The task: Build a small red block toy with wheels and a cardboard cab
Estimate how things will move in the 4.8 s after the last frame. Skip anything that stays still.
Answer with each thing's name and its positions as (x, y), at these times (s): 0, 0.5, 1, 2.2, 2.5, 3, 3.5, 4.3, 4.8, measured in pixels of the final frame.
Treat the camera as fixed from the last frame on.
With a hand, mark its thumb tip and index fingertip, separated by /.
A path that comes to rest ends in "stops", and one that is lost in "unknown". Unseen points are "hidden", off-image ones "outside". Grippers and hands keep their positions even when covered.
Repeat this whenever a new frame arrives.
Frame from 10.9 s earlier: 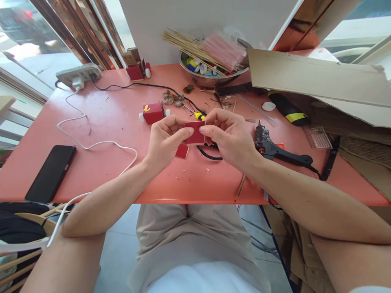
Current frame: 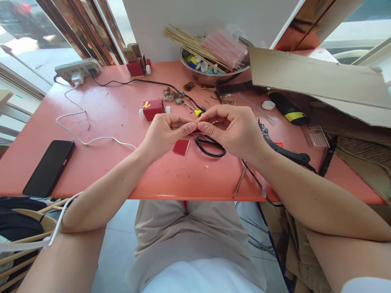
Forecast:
red cardboard piece: (196, 129) (197, 130) (194, 133) (190, 146) (151, 119) (152, 130) (148, 136) (146, 135) (144, 134)
red cardboard piece: (181, 146) (181, 146) (181, 146) (181, 146) (181, 146) (181, 146) (192, 145) (193, 122) (193, 121)
left hand: (210, 124)/(199, 130) (210, 119)/(193, 131) (200, 124)/(181, 141) (209, 135)/(188, 149) (174, 105)/(153, 125) (161, 124)/(149, 135) (149, 132)/(147, 138) (200, 127)/(188, 122) (195, 119)/(186, 116)
right hand: (191, 125)/(193, 128) (191, 125)/(195, 128) (192, 130)/(198, 132) (191, 134)/(217, 150) (180, 151)/(198, 162) (182, 151)/(177, 145) (184, 146)/(183, 151) (187, 127)/(190, 127) (193, 120)/(193, 119)

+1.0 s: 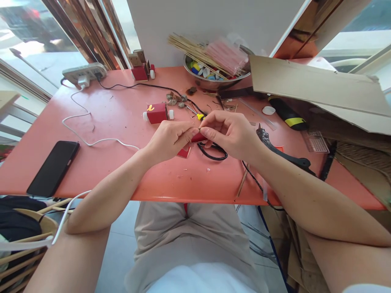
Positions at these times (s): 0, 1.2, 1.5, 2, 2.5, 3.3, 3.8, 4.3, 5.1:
red cardboard piece: (198, 137) (194, 149) (159, 123) (156, 133) (151, 138) stops
red cardboard piece: (184, 151) (184, 151) (184, 151) (183, 149) (194, 148) (195, 126) (196, 124) (194, 126) (197, 130)
left hand: (203, 128)/(183, 144) (212, 139)/(190, 152) (178, 109)/(158, 128) (164, 127)/(152, 138) (152, 134)/(149, 140) (202, 131)/(191, 126) (197, 123)/(189, 120) (192, 121)/(186, 121) (196, 102)/(196, 129)
right hand: (195, 133)/(200, 136) (195, 137)/(220, 153) (184, 153)/(200, 165) (184, 154)/(178, 148) (186, 149)/(185, 154) (190, 131)/(192, 131) (196, 124)/(196, 123) (194, 124)/(196, 125) (195, 123)/(199, 123)

